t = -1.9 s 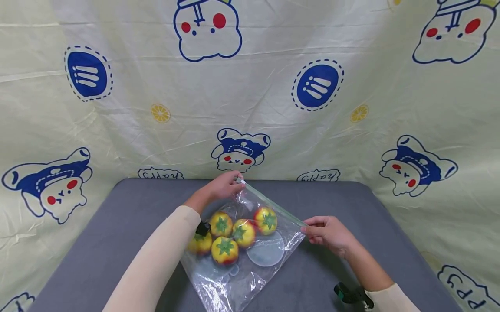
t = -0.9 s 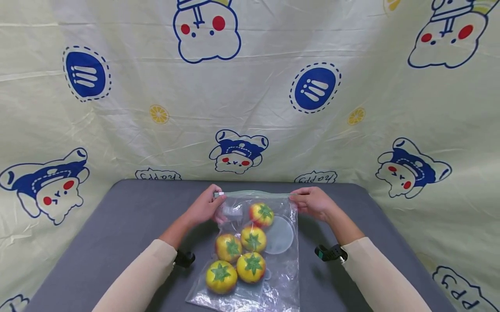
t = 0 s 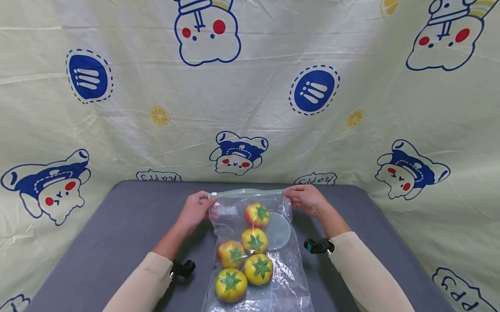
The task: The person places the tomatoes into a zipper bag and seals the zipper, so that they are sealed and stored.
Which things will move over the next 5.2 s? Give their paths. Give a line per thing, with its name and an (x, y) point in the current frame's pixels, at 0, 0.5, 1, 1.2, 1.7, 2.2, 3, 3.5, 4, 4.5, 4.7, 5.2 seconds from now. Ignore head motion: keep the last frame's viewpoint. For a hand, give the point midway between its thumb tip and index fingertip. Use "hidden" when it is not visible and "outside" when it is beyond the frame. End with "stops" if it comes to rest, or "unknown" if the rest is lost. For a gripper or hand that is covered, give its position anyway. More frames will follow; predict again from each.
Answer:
right hand: (292, 191) (294, 192) (295, 190) (295, 190) (285, 187) (261, 186) (236, 189) (231, 191) (231, 192) (232, 192) (233, 193) (239, 194)

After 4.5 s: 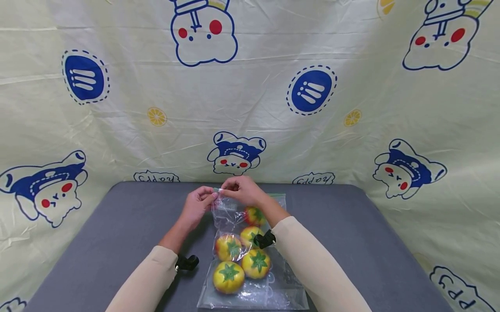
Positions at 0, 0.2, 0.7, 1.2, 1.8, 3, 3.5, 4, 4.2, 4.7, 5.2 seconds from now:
right hand: (230, 192) (231, 193) (237, 194) (242, 196) (251, 198) (269, 199) (279, 200) (291, 199) (294, 200) (297, 201) (295, 196)

